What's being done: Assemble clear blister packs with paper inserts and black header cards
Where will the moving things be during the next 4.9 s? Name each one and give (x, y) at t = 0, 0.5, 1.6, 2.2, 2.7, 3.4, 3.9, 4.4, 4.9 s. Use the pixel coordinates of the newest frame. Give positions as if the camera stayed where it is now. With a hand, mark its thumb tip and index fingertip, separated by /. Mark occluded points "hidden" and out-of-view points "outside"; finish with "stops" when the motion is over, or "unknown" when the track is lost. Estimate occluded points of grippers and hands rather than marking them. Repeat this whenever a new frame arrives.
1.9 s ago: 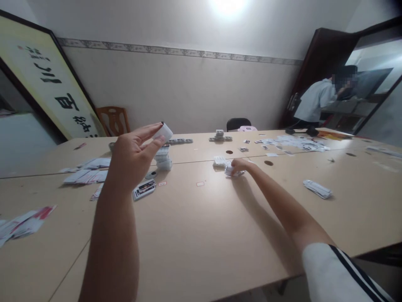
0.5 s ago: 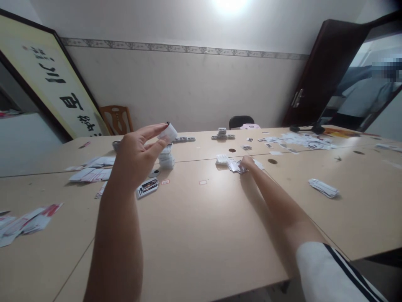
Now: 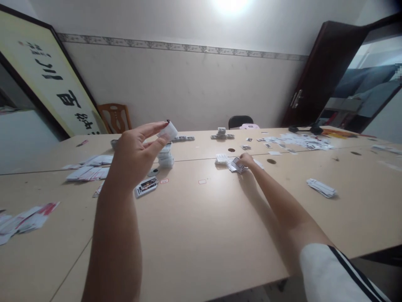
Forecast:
bunch of small paper inserts: (237, 164) (236, 166) (234, 169) (231, 164) (228, 165) (226, 164) (222, 164) stops
right hand: (236, 163)/(239, 161) (235, 163)/(238, 161) (229, 161)/(233, 162) (230, 163)/(233, 161) (231, 167)/(231, 162) (230, 167)/(231, 164) (226, 167)/(227, 163) stops

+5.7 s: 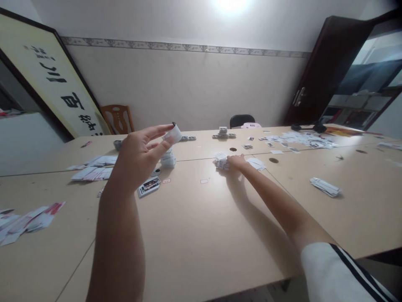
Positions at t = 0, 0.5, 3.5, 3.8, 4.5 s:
black printed header label with white back: (173, 133) (173, 134) (182, 140) stops
bunch of small paper inserts: (223, 164) hidden hidden (236, 164) (236, 163)
left hand: (179, 138)/(175, 127) (178, 139)/(175, 127) (187, 145)/(184, 134) stops

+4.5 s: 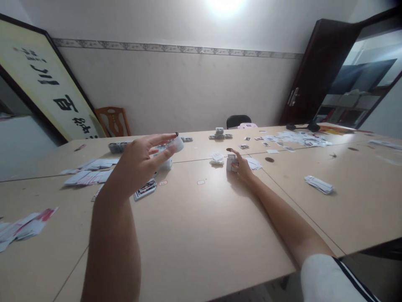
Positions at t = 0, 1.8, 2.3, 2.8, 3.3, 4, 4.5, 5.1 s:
black printed header label with white back: (177, 143) (172, 144) (186, 143) (185, 144) (191, 145) (190, 151) (191, 145) (190, 144)
left hand: (180, 147)/(179, 136) (176, 147)/(175, 136) (186, 148)/(186, 141) (186, 149)/(184, 138) (194, 150)/(186, 130) (195, 151)/(189, 143) (187, 149)/(185, 136) (187, 149)/(178, 128)
right hand: (234, 164)/(231, 154) (228, 161)/(230, 158) (203, 136)/(205, 142) (185, 145)/(188, 148) (192, 144)/(194, 147) (192, 153)/(195, 154) (196, 145)/(192, 144) (191, 142)/(198, 143)

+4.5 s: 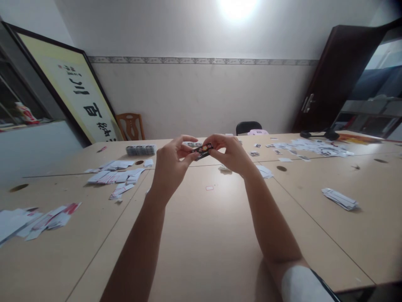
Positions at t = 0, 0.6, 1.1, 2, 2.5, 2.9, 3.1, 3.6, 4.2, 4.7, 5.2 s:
black printed header label with white back: (204, 150) (203, 149) (223, 146) (218, 130) (212, 119) (213, 116) (219, 113) (213, 119) (216, 122) (215, 121) (208, 121)
clear plastic blister case: hidden hidden hidden (211, 155) (196, 157) (199, 151) (199, 146) (204, 148) (203, 154) (202, 149) (206, 153)
left hand: (201, 154)/(198, 142) (200, 154)/(193, 134) (185, 144)/(182, 134) (195, 150)/(191, 146) (194, 159)/(195, 156) (192, 143)/(195, 139) (197, 145)/(190, 135) (211, 161)/(207, 146) (201, 157)/(207, 155) (200, 149)/(203, 146) (181, 137)/(185, 138)
right hand: (209, 150)/(205, 149) (205, 148)/(211, 149) (220, 155)/(223, 145) (213, 148)/(219, 133) (205, 145)/(212, 120) (204, 149)/(215, 119) (205, 146)/(220, 114) (209, 149)/(215, 120) (202, 152)/(218, 122) (204, 143)/(215, 121) (220, 150)/(210, 124)

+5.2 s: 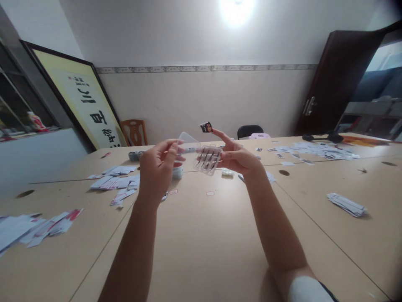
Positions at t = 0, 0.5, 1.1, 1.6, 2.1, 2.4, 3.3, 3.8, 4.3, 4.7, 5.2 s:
black printed header label with white back: (206, 128) (208, 127) (220, 128) (221, 127) (218, 127) (208, 131) (213, 128) (215, 126) (208, 122) (214, 129) (218, 150)
clear plastic blister case: (205, 159) (209, 164) (224, 172) (230, 171) (233, 169) (223, 171) (199, 158) (200, 158) (209, 168) (208, 168) (203, 158)
left hand: (179, 143)/(184, 144) (180, 145)/(185, 146) (190, 160)/(193, 161) (193, 166)/(194, 171) (194, 168)/(190, 177) (199, 168)/(195, 179) (202, 162)/(200, 154) (206, 162)/(207, 155) (211, 169)/(198, 159) (208, 163)/(206, 154) (205, 158)/(198, 151)
right hand: (218, 156)/(209, 129) (227, 165)/(210, 132) (247, 172)/(221, 132) (238, 159)/(218, 135) (257, 159)/(217, 131) (244, 158)/(210, 133) (204, 154)/(216, 128) (207, 150)/(216, 126) (215, 166)/(212, 123) (214, 156)/(215, 131) (210, 150)/(219, 150)

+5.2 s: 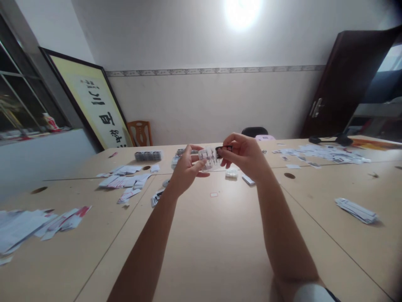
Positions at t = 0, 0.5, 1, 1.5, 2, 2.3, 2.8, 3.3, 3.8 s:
black printed header label with white back: (223, 151) (217, 155) (221, 163) stops
clear plastic blister case: (209, 159) (212, 160) (215, 171) stops
left hand: (210, 159)/(203, 152) (210, 158)/(207, 151) (208, 161)/(208, 156) (207, 163)/(210, 157) (207, 161)/(209, 158) (206, 162)/(208, 157) (207, 161)/(208, 158) (210, 162)/(208, 158) (209, 162)/(206, 160)
right hand: (216, 152)/(225, 151) (212, 155)/(223, 158) (218, 163)/(228, 166) (219, 165)/(229, 169) (218, 165)/(230, 168) (218, 164)/(229, 167) stops

